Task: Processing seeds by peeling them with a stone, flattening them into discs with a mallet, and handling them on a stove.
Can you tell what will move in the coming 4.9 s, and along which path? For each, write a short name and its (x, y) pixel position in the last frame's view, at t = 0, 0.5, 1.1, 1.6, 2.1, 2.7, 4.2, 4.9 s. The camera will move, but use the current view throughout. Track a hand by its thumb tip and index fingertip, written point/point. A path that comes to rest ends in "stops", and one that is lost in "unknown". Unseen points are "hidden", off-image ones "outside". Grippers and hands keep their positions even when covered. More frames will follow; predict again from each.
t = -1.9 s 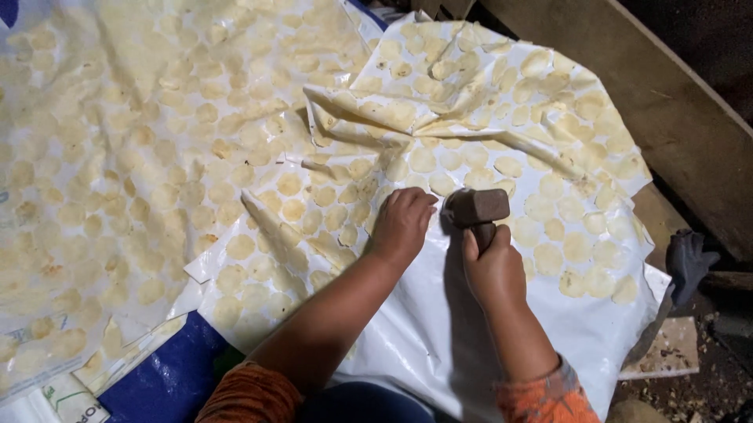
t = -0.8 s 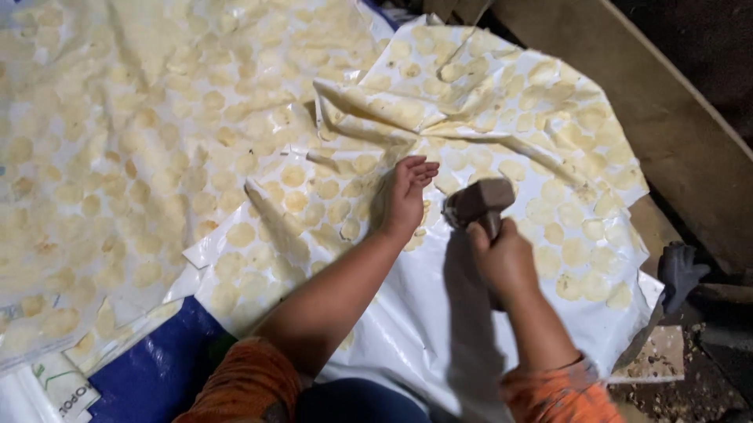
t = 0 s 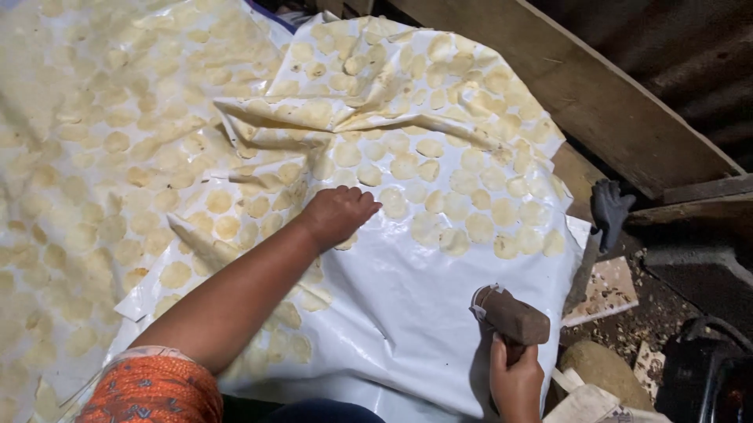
wooden-handled mallet: (513, 322) (521, 332) (529, 365) outside (610, 313) outside (619, 290) (607, 307)
left hand: (377, 205)/(362, 203) (336, 217)/(342, 224) (472, 256)/(475, 248) (527, 293)/(526, 287) (475, 235)/(479, 229) (524, 283)/(533, 268) (459, 221)/(461, 210) (497, 258)/(499, 255)
right hand: (497, 344)/(514, 334) (494, 339)/(511, 347) (495, 369)/(516, 364) (668, 385)/(682, 407) (560, 317)/(566, 333) (716, 363)/(711, 358) (560, 302)/(572, 317) (550, 316)/(555, 327)

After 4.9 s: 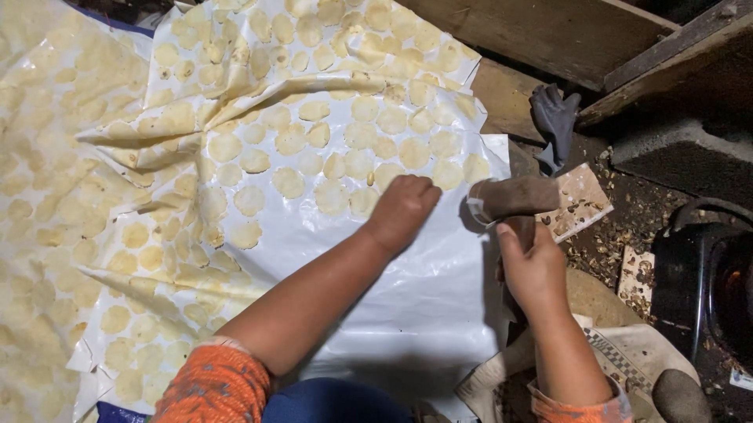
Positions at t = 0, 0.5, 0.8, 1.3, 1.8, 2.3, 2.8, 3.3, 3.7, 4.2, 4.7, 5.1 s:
wooden-handled mallet: (516, 204) (485, 206) (506, 195) (573, 202) (477, 206) (487, 197) (464, 204) (452, 214) stops
white plastic sheet with flattened seed discs: (324, 188) (324, 188) (324, 188) (324, 188) (324, 188) (324, 188) (324, 188) (324, 188) (324, 188) (340, 185) (331, 164) (316, 193)
left hand: (433, 194)/(434, 191) (435, 189)/(442, 162) (388, 185)/(387, 172) (438, 209)/(438, 203) (388, 201)/(378, 179) (372, 191)/(346, 157) (371, 193)/(345, 160) (147, 197)/(115, 196) (145, 200)/(140, 205) (146, 180)/(145, 178) (45, 50)/(32, 55) (280, 150)/(244, 103)
right hand: (495, 232)/(509, 241) (475, 229)/(500, 243) (486, 219)/(504, 229) (535, 223)/(546, 241) (474, 228)/(493, 240) (481, 215)/(504, 225) (470, 222)/(499, 220) (507, 204)/(507, 211) (523, 135)/(533, 149) (528, 107)/(526, 112) (579, 120)/(572, 124) (484, 249)/(510, 236)

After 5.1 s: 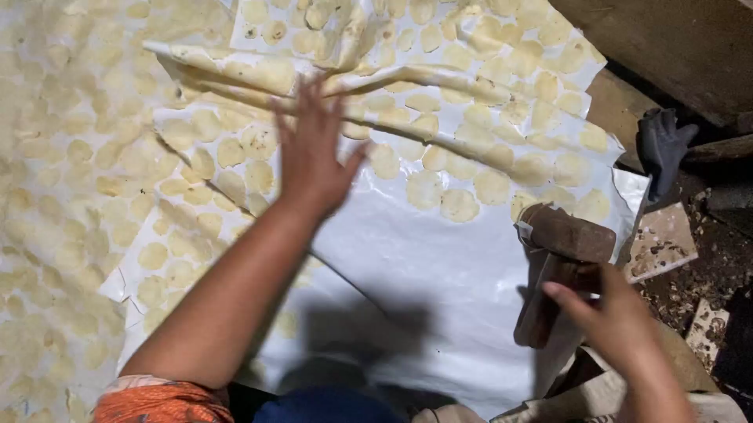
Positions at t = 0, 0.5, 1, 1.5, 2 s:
wooden-handled mallet: (560, 253) (632, 266) (564, 290) (595, 227) (628, 234)
white plastic sheet with flattened seed discs: (394, 194) (408, 203) (416, 218) (433, 191) (433, 191)
left hand: (359, 138)/(332, 83) (468, 168)/(457, 111) (466, 284)/(476, 235) (449, 297)/(466, 250) (496, 310)/(519, 246)
right hand: (560, 283)/(591, 274) (573, 270)/(610, 276) (529, 300)/(560, 290) (553, 262)/(572, 252) outside

